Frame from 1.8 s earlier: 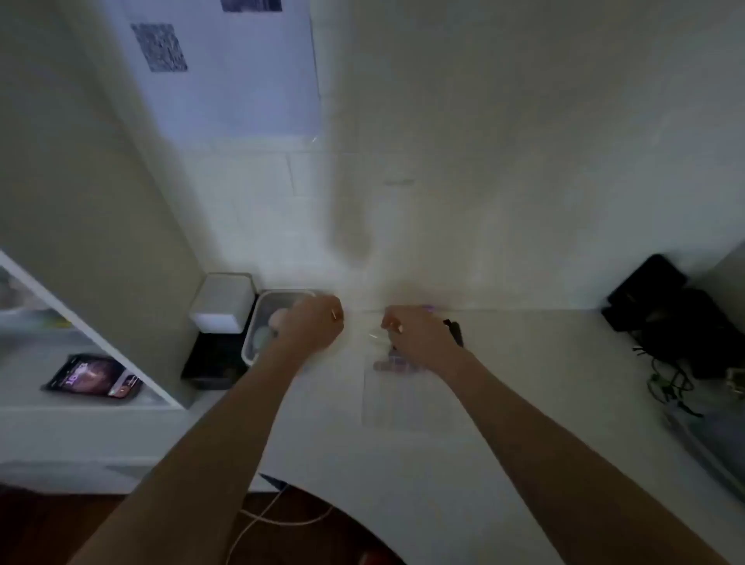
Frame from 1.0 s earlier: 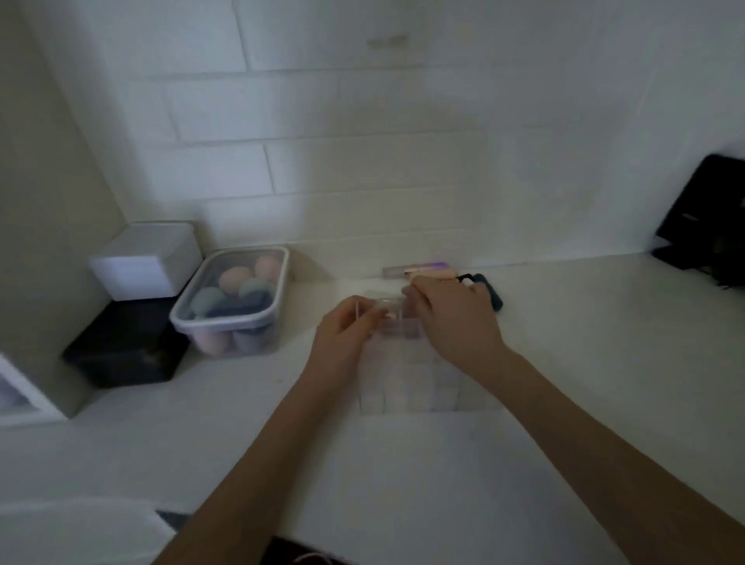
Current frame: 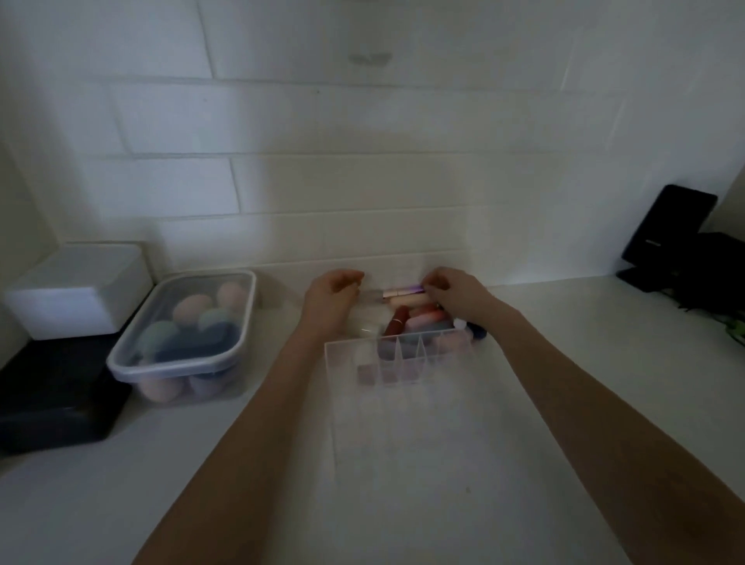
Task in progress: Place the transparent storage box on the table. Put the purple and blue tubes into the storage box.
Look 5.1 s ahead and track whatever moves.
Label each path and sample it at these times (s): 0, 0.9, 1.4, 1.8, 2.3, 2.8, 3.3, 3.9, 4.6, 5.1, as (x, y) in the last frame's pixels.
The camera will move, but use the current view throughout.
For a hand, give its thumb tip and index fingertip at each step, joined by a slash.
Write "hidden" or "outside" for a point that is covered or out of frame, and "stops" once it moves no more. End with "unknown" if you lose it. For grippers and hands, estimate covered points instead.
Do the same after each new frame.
purple-capped metallic tube: (393, 292) (392, 263) (365, 258) (352, 284) (343, 331) (341, 339) stops
gray-blue rounded tube: hidden hidden hidden hidden hidden hidden (432, 341) (386, 289) (366, 281) (367, 280)
left hand: (353, 290)/(361, 280) (373, 279)/(370, 262) (352, 314)/(357, 270) (349, 313)/(364, 300) (339, 291)/(355, 291) (351, 325)/(366, 302) (350, 331)/(369, 320) (372, 296)/(369, 260) (345, 277)/(342, 270) (364, 297)/(340, 278)
right hand: (427, 285)/(424, 287) (413, 248)/(422, 240) (377, 223)/(373, 217) (351, 250)/(354, 237) (335, 308)/(356, 285) (419, 309)/(423, 304) (430, 335)/(423, 330) (388, 285)/(378, 283) (388, 299)/(364, 271) (389, 274)/(384, 258)

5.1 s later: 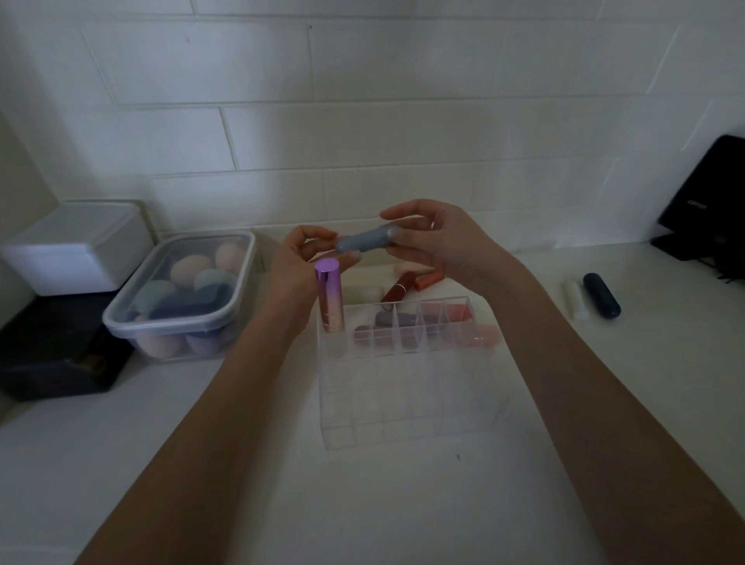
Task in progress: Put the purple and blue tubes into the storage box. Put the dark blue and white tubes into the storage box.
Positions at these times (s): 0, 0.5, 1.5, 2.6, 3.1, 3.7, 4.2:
gray-blue rounded tube: (364, 241) (379, 237) (357, 269) (358, 316) stops
slim white tube: (575, 299) (575, 299) (575, 299) (575, 299) (575, 299) (651, 320) (686, 329)
left hand: (362, 259)/(337, 239) (376, 278)/(378, 243) (355, 251)/(377, 270) (279, 224)/(298, 214) (579, 366)/(598, 340) (664, 330)/(652, 301) (621, 333)/(625, 310)
right hand: (387, 235)/(383, 218) (390, 214)/(380, 200) (360, 254)/(344, 237) (424, 279)/(417, 268) (561, 342)/(531, 315) outside outside

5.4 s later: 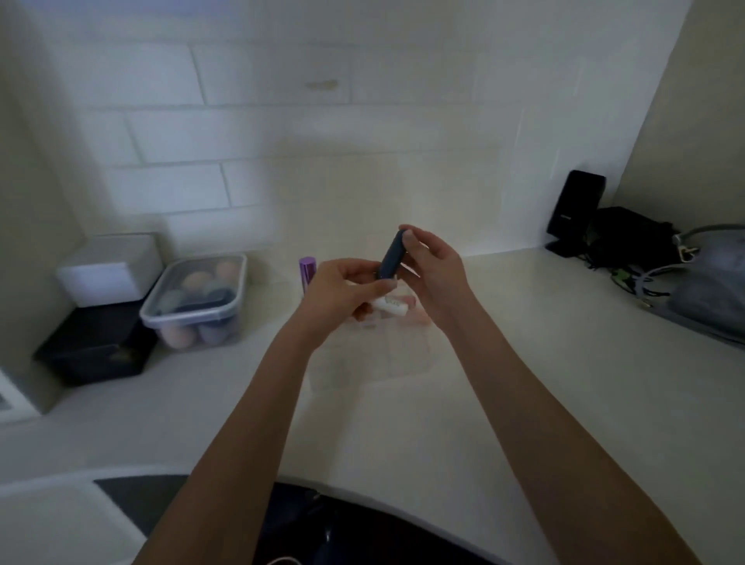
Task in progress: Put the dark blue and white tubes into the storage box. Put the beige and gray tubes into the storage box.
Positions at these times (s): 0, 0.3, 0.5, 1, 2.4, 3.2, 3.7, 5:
dark blue rounded tube: (392, 255) (376, 252) (365, 256) (347, 285) (347, 301) stops
slim white tube: (388, 305) (368, 308) (320, 308) (297, 256) (319, 284) (279, 258) (290, 257) (301, 254)
beige rounded tube: hidden hidden hidden hidden (373, 269) (334, 255) (337, 252) (360, 263)
left hand: (394, 280)/(391, 267) (372, 279)/(375, 278) (315, 249)/(325, 270) (281, 242)/(299, 252) (315, 297)/(318, 300) (309, 260)/(302, 266) (325, 263)/(316, 267) (299, 256)/(316, 265)
right hand: (404, 234)/(396, 231) (368, 222)/(372, 230) (360, 227)/(378, 228) (328, 270)/(350, 257) (385, 265)/(375, 258) (344, 250)/(332, 244) (347, 250)/(340, 234) (369, 251)/(353, 243)

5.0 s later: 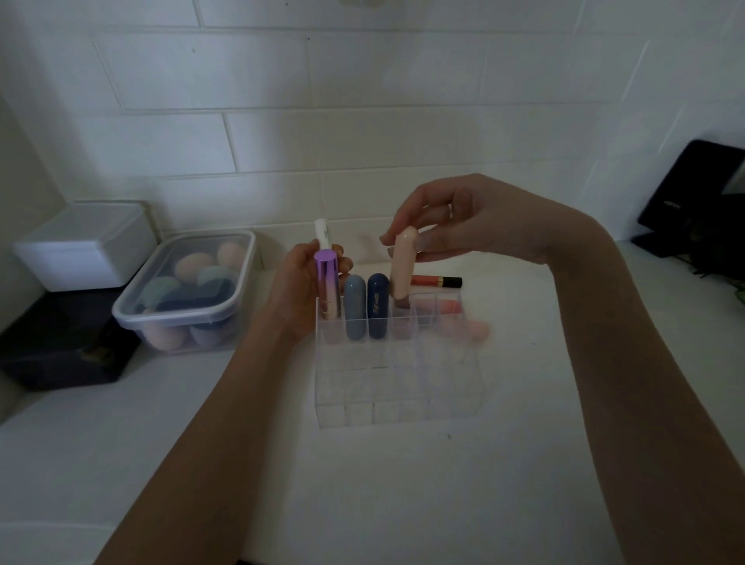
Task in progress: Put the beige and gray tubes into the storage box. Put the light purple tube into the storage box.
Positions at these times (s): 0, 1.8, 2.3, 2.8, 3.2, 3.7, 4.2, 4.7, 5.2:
slim white tube: (324, 239) hidden (346, 259) (307, 243) (297, 245) (349, 257) (372, 282) (336, 244) (322, 233)
beige rounded tube: (403, 263) (406, 314) stops
gray-purple rounded tube: hidden hidden (400, 278) (374, 248) (385, 222) (434, 273) (431, 316) stops
light purple rounded tube: hidden hidden hidden hidden hidden hidden hidden (384, 281) (389, 243)
right hand: (415, 246)/(394, 233) (410, 307)/(415, 304) (398, 279)/(401, 276) (400, 253)/(385, 233) (410, 220)/(398, 204) (442, 250)/(435, 241) (412, 300)/(404, 315) (409, 297)/(393, 289) (416, 235)/(409, 222)

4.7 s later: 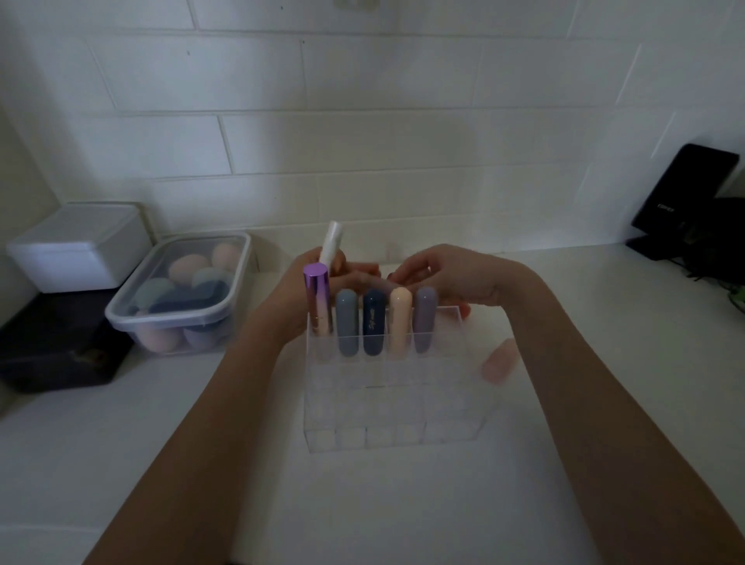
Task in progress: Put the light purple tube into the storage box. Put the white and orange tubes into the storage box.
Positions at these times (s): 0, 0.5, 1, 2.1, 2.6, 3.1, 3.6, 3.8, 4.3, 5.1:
slim white tube: (331, 246) (315, 236) (325, 240) (329, 244) (299, 292) (276, 293) (322, 250) (337, 256) (344, 255) (331, 237)
light purple rounded tube: (378, 283) (383, 245) (450, 230) (449, 323) stops
pale pink rounded tube: (501, 361) (501, 361) (501, 361) (501, 361) (599, 496) (549, 364) (473, 310) (466, 348) stops
left hand: (372, 277)/(353, 276) (360, 269)/(336, 257) (371, 264)/(343, 263) (365, 245)/(354, 265) (321, 303)/(320, 295) (292, 288)/(298, 301) (340, 264)/(339, 260) (365, 264)/(352, 262) (345, 254)/(352, 267) (337, 236)/(339, 232)
right hand: (403, 300)/(388, 292) (411, 237)/(403, 224) (471, 191)/(442, 171) (544, 255)/(519, 254) (608, 548)/(577, 460) (533, 372)/(528, 341) (451, 317)/(452, 310) (452, 270)/(449, 267) (442, 281)/(435, 279) (420, 218)/(407, 205)

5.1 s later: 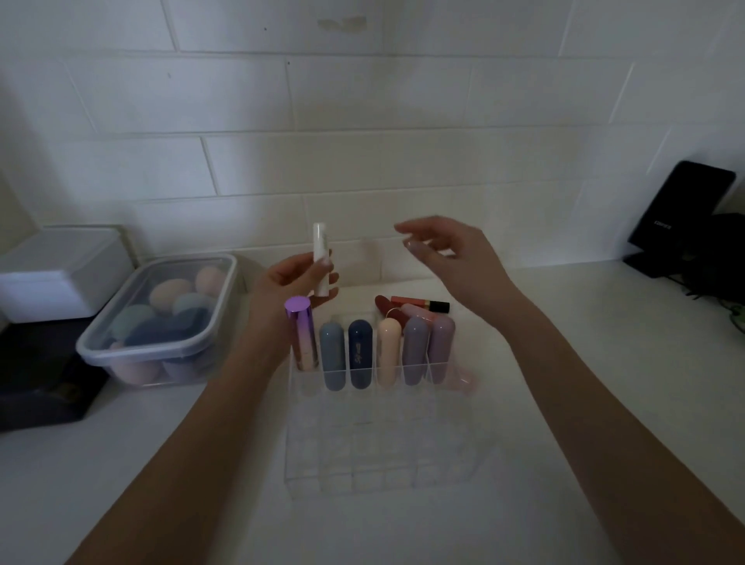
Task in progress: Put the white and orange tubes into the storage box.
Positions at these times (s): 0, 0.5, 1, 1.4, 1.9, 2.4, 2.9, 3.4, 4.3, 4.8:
slim white tube: (320, 259) (307, 242) (299, 269) (297, 340) (305, 377) stops
orange lip gloss with black cap: (420, 304) hidden hidden hidden hidden (417, 302) (375, 265) (363, 248) (339, 379) (339, 379)
left hand: (325, 260)/(327, 255) (314, 249)/(299, 234) (311, 270)/(305, 246) (292, 314)/(302, 309) (249, 290)/(255, 296) (363, 320)/(362, 313) (338, 280)/(344, 254) (337, 280)/(351, 293) (319, 274)/(341, 294) unknown
right hand: (410, 241)/(397, 228) (336, 241)/(318, 213) (279, 290)/(256, 209) (279, 346)/(296, 306) (293, 336)/(307, 332) (439, 303)/(430, 290) (400, 263)/(387, 251) (389, 212)/(384, 204) (328, 316)/(340, 314) (414, 334)/(387, 319)

